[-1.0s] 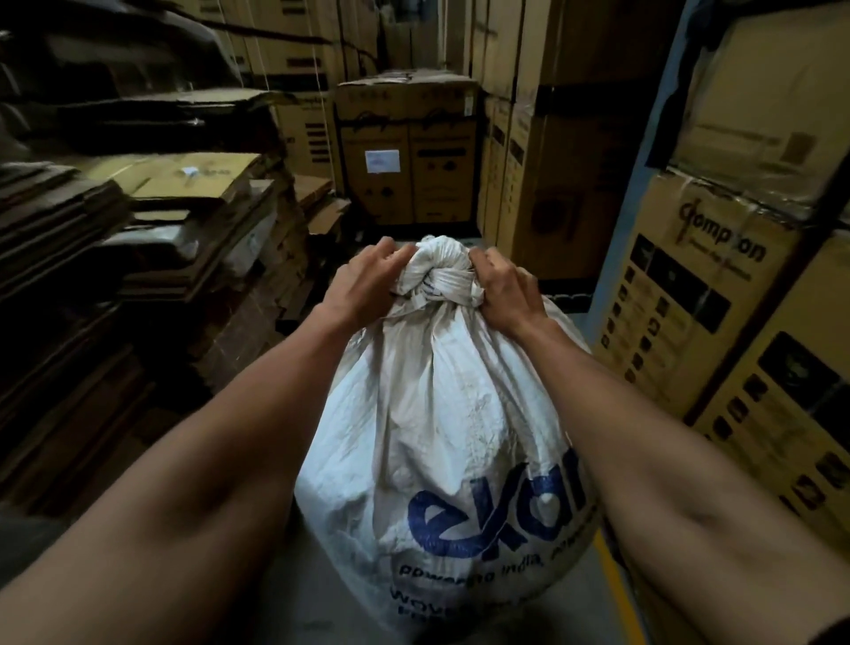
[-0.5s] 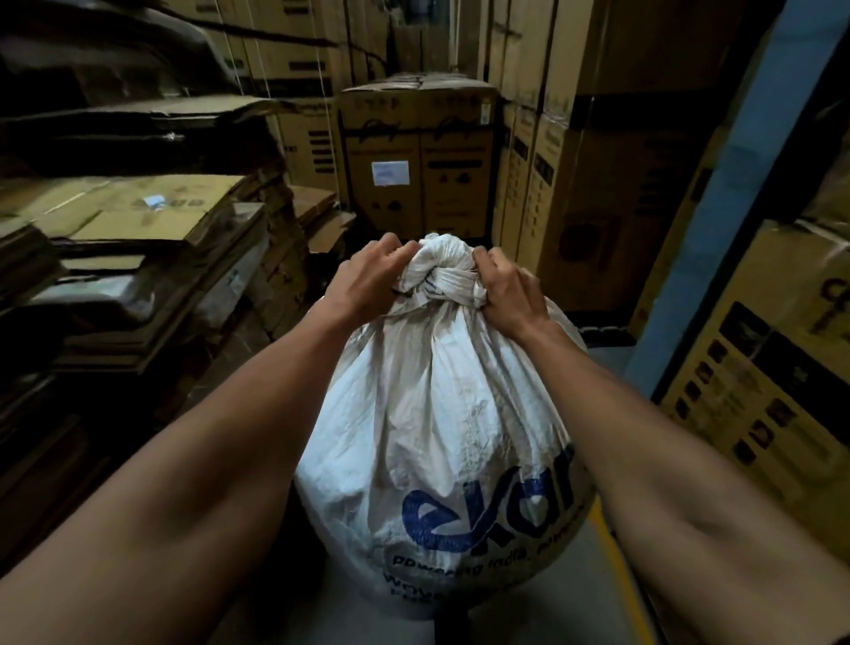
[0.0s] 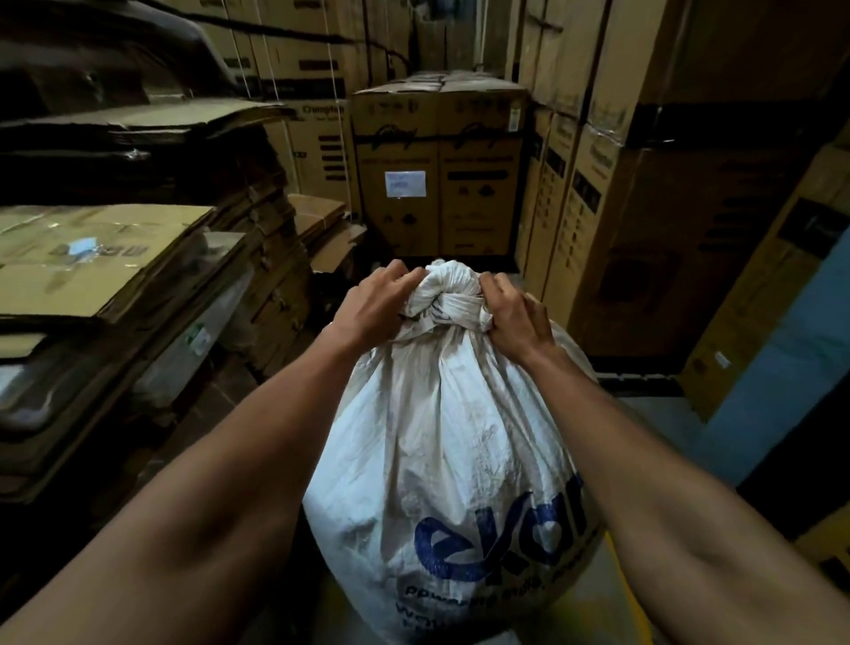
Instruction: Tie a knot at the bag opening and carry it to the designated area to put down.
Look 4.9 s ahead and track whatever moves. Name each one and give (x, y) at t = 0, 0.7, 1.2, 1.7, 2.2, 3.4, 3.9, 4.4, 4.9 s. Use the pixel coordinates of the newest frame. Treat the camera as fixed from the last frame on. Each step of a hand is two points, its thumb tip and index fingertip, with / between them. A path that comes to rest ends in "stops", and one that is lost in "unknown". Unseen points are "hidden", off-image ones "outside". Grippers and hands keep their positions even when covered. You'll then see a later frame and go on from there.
white knotted woven sack with blue print: (454, 455) (437, 279) (436, 231) (435, 199) (419, 189) (399, 211) (396, 238) (397, 253) (398, 257)
left hand: (413, 318)/(423, 274) (412, 205)/(422, 182) (418, 178)/(424, 159) (416, 155)/(419, 140) (403, 157)/(406, 144) (391, 206)/(394, 197) (391, 237)/(392, 228) (389, 252)/(393, 242) (389, 256)/(393, 246)
right hand: (481, 317)/(481, 288) (460, 209)/(458, 191) (450, 182)/(449, 166) (445, 158)/(441, 147) (429, 160)/(425, 150) (413, 208)/(407, 201) (410, 234)/(406, 232) (409, 248)/(406, 245) (409, 251)/(406, 249)

